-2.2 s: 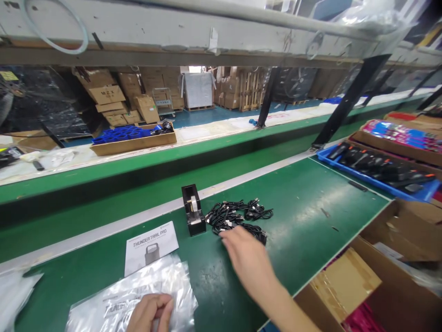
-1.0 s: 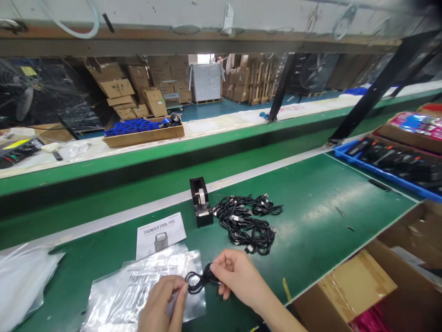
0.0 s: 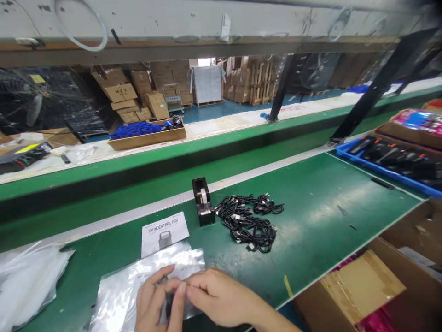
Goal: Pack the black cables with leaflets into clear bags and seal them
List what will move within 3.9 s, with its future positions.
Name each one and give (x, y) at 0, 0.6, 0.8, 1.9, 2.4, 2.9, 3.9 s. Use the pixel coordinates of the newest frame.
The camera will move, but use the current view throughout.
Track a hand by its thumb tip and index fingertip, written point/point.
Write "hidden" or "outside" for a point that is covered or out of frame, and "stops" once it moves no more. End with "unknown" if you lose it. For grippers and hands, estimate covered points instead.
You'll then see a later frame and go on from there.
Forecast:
coiled black cable: (173, 301) (167, 316) (164, 323) (179, 314) (174, 315) (173, 316) hidden
clear plastic bag: (145, 291) (142, 325) (160, 303) (177, 284) (173, 292) (173, 295) hidden
Thunder Trail Pro leaflet: (148, 293) outside (164, 313) (179, 286) (175, 290) (175, 293) hidden
left hand: (177, 284)/(177, 284) (131, 298)/(152, 267) (154, 290)/(163, 289) (157, 264)/(160, 251) (156, 274)/(159, 266) (120, 270)/(145, 254) unknown
right hand: (188, 290)/(200, 311) outside (185, 305)/(186, 298) (195, 249)/(191, 252) (190, 255)/(189, 260) (199, 257)/(181, 265) (203, 203)/(207, 211)

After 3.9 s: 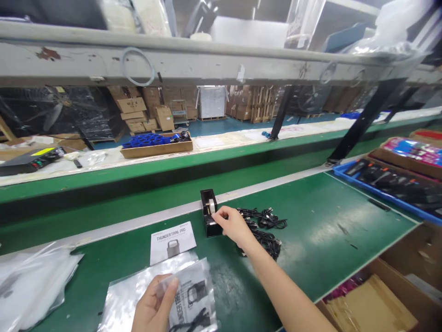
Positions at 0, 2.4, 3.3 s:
Thunder Trail Pro leaflet: (173, 243) (152, 312) (234, 280)
clear plastic bag: (135, 300) (135, 300) (152, 302)
right hand: (214, 212)/(216, 220) (183, 309)/(175, 286) (251, 276)/(260, 288)

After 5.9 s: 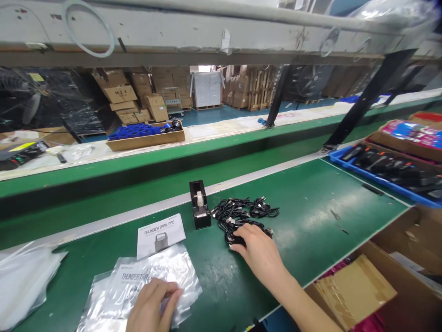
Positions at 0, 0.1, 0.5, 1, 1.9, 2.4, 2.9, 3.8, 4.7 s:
Thunder Trail Pro leaflet: hidden (143, 284) (140, 288) (138, 291) (139, 290) (93, 281) (138, 288) (164, 279) (159, 285)
clear plastic bag: hidden (143, 289) (141, 293) (137, 291) (132, 288) (82, 276) (131, 285) (161, 280) (154, 291)
coiled black cable: (236, 239) (231, 238) (189, 272) (160, 296) (133, 291) (117, 287) (142, 301) (169, 287) (162, 295)
right hand: (236, 244)/(234, 236) (224, 245)/(222, 236) (199, 270)/(198, 264) (175, 281)/(166, 298) (140, 301)/(136, 303) (146, 320)/(143, 323) (175, 275)/(168, 251) (193, 255)/(175, 267) (194, 224)/(200, 234)

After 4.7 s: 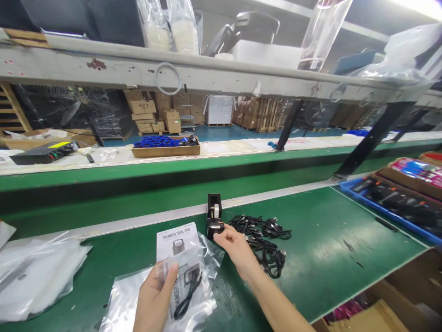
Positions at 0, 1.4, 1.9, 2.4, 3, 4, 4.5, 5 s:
clear plastic bag: (211, 255) (203, 257) (180, 289) (169, 289) (170, 290) (167, 303) (161, 297) (166, 295)
Thunder Trail Pro leaflet: (177, 241) (177, 241) (177, 241) (177, 241) (177, 241) (171, 271) (227, 282) (237, 288)
right hand: (217, 232)/(221, 243) (217, 251)/(219, 257) (184, 256)/(179, 263) (276, 253)/(278, 262) (281, 264)/(277, 266) (194, 265)/(188, 260) (247, 272)/(253, 284) (257, 279)/(261, 293)

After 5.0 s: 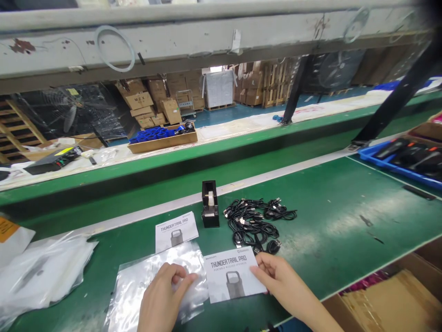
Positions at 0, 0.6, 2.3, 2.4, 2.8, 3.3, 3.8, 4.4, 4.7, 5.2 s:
clear plastic bag: (159, 286) (160, 287) hidden hidden (159, 286) (160, 305) (151, 328) (173, 282) (178, 280) (186, 280)
Thunder Trail Pro leaflet: (233, 274) (220, 262) hidden hidden (163, 288) (168, 305) (171, 324) (182, 282) (187, 277) (195, 280)
coiled black cable: (272, 247) (272, 247) (234, 278) (212, 279) (197, 280) (173, 306) outside (151, 299) (167, 295) (174, 298)
right hand: (251, 265)/(257, 279) (236, 263)/(239, 273) (248, 284)/(242, 277) (228, 292)/(223, 284) (209, 286)/(202, 280) (145, 301)/(155, 290) (159, 330)/(171, 308) (187, 259)/(185, 256) (193, 246)/(188, 247) (208, 246)/(189, 252)

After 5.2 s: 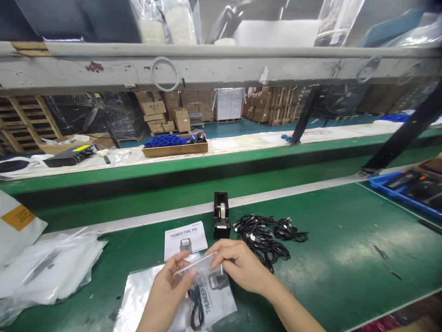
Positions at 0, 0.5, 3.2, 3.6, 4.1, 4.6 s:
Thunder Trail Pro leaflet: (185, 240) (185, 240) (224, 308) (247, 299) (229, 285) (230, 293)
clear plastic bag: (142, 295) (142, 295) hidden (171, 296) stops
left hand: (188, 262)/(189, 257) (191, 269)/(189, 270) unknown
right hand: (224, 258)/(207, 262) (222, 216)/(223, 224) (238, 292)/(240, 305) (263, 281)/(269, 302) (246, 279)/(247, 297) (249, 286)/(254, 309)

